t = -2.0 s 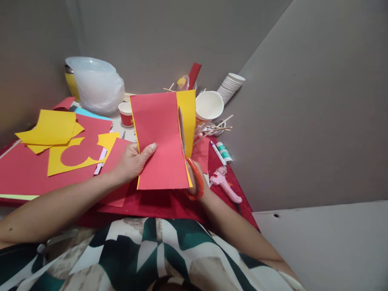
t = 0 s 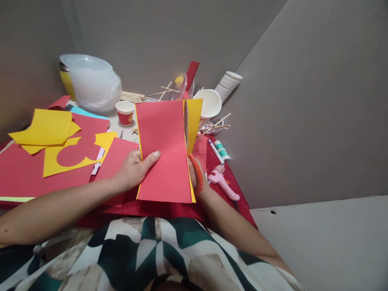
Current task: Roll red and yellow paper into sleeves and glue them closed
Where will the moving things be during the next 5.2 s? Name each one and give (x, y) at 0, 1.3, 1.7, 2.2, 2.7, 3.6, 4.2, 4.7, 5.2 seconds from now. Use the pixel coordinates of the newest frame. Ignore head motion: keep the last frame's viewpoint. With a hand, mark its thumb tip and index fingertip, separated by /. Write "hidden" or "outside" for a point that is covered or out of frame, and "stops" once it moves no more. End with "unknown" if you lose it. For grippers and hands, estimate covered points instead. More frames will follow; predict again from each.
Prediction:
red paper rectangle: (163, 150) (118, 99) (66, 71) (106, 97) (108, 90) (126, 113) (151, 135) (140, 147) (138, 187)
yellow paper sheet: (140, 145) (103, 122) (59, 103) (77, 106) (75, 90) (86, 91) (118, 109) (76, 79) (161, 149)
orange and green scissors: (190, 157) (203, 150) (164, 166) (154, 170) (171, 186) stops
narrow yellow paper strip: (193, 124) (186, 140) (187, 138) (186, 150) (189, 151) (186, 158) (201, 154) stops
left hand: (165, 154)/(165, 160) (128, 115)/(129, 128) (80, 88)/(82, 99) (109, 103)/(109, 111) (121, 107)/(118, 108) (126, 115)/(122, 112) (135, 121)/(140, 126) (68, 79)/(89, 85) (151, 141)/(152, 132)
right hand: (178, 153)/(173, 163) (188, 164)/(183, 162) (163, 176)/(171, 174) (161, 176)/(164, 172) (189, 154)/(199, 141) (197, 146)/(211, 132) (172, 166)/(175, 144) (161, 167)/(157, 156) (181, 181)/(181, 164)

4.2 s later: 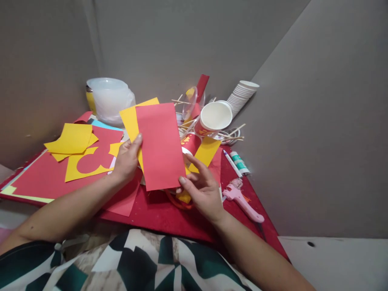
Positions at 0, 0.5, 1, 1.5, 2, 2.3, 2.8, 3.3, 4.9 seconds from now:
red paper rectangle: (161, 146) (151, 157) (144, 197) stops
yellow paper sheet: (130, 124) (98, 100) (169, 160) (174, 165) (177, 181) (179, 184) (179, 187) (184, 163) (175, 163)
left hand: (145, 134)/(150, 138) (92, 102)/(108, 104) (160, 153)/(161, 144) (164, 157)/(167, 151) (165, 176)/(180, 171) (166, 186)/(187, 176) (172, 190)/(178, 187) (154, 157)/(162, 152) (166, 163)/(154, 175)
right hand: (180, 178)/(184, 156) (169, 178)/(167, 167) (189, 195)/(188, 178) (192, 177)/(190, 187) (191, 176)/(188, 181) (194, 176)/(193, 184) (200, 169)/(196, 183) (207, 166)/(201, 172) (188, 174)/(192, 185)

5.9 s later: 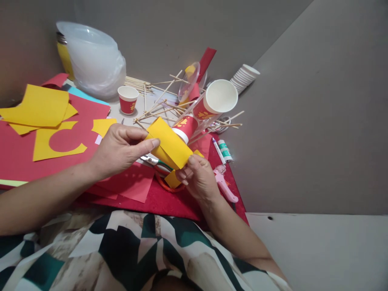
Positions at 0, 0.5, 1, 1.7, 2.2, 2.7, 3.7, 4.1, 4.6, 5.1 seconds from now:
yellow paper sheet: (169, 144) (172, 145) (171, 141) (177, 151) (168, 147) (171, 152) (153, 173) (156, 169) (154, 160) (158, 148)
left hand: (159, 143)/(141, 156) (164, 144)/(154, 156) (163, 148)/(163, 147) (173, 183)/(181, 143) (178, 182)/(180, 161) unknown
right hand: (188, 157)/(183, 166) (183, 158)/(182, 165) (184, 155)/(179, 159) (186, 159)/(176, 163) (183, 160)/(174, 161) (176, 162)/(175, 162) (164, 171)/(164, 170) (163, 169)/(162, 170) (162, 164)/(163, 168) (172, 165)/(168, 179)

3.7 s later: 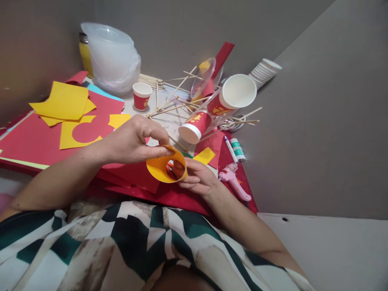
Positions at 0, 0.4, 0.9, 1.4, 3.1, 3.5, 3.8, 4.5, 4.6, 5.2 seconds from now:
yellow paper sheet: (167, 164) (169, 161) (167, 152) (172, 141) (221, 146) (205, 140) (209, 133) (204, 130) stops
left hand: (171, 152)/(169, 155) (173, 149)/(166, 156) (171, 140)/(171, 144) (164, 133)/(161, 134) (210, 120)/(207, 133) (203, 117)/(191, 131) (197, 114)/(192, 125) (192, 121)/(187, 124) (192, 121)/(187, 124) (195, 115)/(187, 122)
right hand: (177, 163)/(177, 163) (175, 162)/(174, 162) (173, 158)/(174, 161) (185, 157)/(181, 171) unknown

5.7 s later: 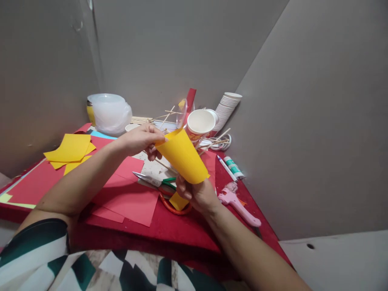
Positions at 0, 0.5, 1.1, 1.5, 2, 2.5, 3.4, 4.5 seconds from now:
red paper rectangle: (130, 198) (130, 198) (130, 198) (130, 198) (130, 198) (130, 198) (108, 186) (95, 168)
yellow paper sheet: (183, 157) (175, 156) (165, 164) (165, 164) (162, 166) (170, 166) (182, 159) (223, 140)
narrow yellow paper strip: (179, 200) (179, 200) (179, 200) (179, 200) (179, 200) (179, 200) (179, 200) (191, 190)
left hand: (168, 145)/(161, 153) (161, 155)/(163, 161) (159, 159)/(158, 166) (159, 159)/(161, 165) (157, 163)/(152, 168) (151, 150)/(158, 152) (135, 222)/(146, 197) (179, 196)/(170, 185)
right hand: (187, 171)/(180, 181) (183, 169)/(185, 179) (172, 173)/(175, 189) (172, 174)/(174, 188) (170, 173)/(171, 188) (172, 177)/(175, 190) (180, 172)/(179, 175) (214, 163)/(208, 172)

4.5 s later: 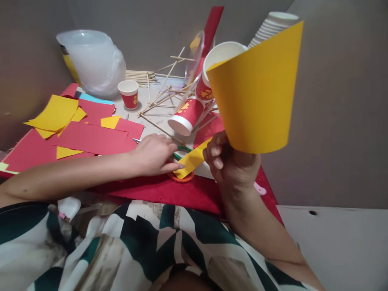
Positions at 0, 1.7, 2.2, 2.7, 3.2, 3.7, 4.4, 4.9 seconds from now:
yellow paper sheet: (256, 93) (178, 144) (166, 154) (170, 157) (170, 158) (175, 154) (172, 156) (172, 157)
narrow yellow paper strip: (193, 159) (74, 125) stops
left hand: (180, 166)/(171, 155) (154, 135)/(159, 141) (151, 141)/(153, 149) (155, 145)/(157, 156) (157, 150)/(157, 156) (158, 148)/(162, 143) (151, 147)/(157, 150) (154, 146)/(157, 154)
right hand: (233, 132)/(220, 143) (181, 159)/(176, 166) (171, 158)/(169, 163) (173, 157)/(175, 147) (175, 154)/(180, 152) (179, 154)/(184, 150) (177, 155)/(183, 151) (175, 157)/(182, 151)

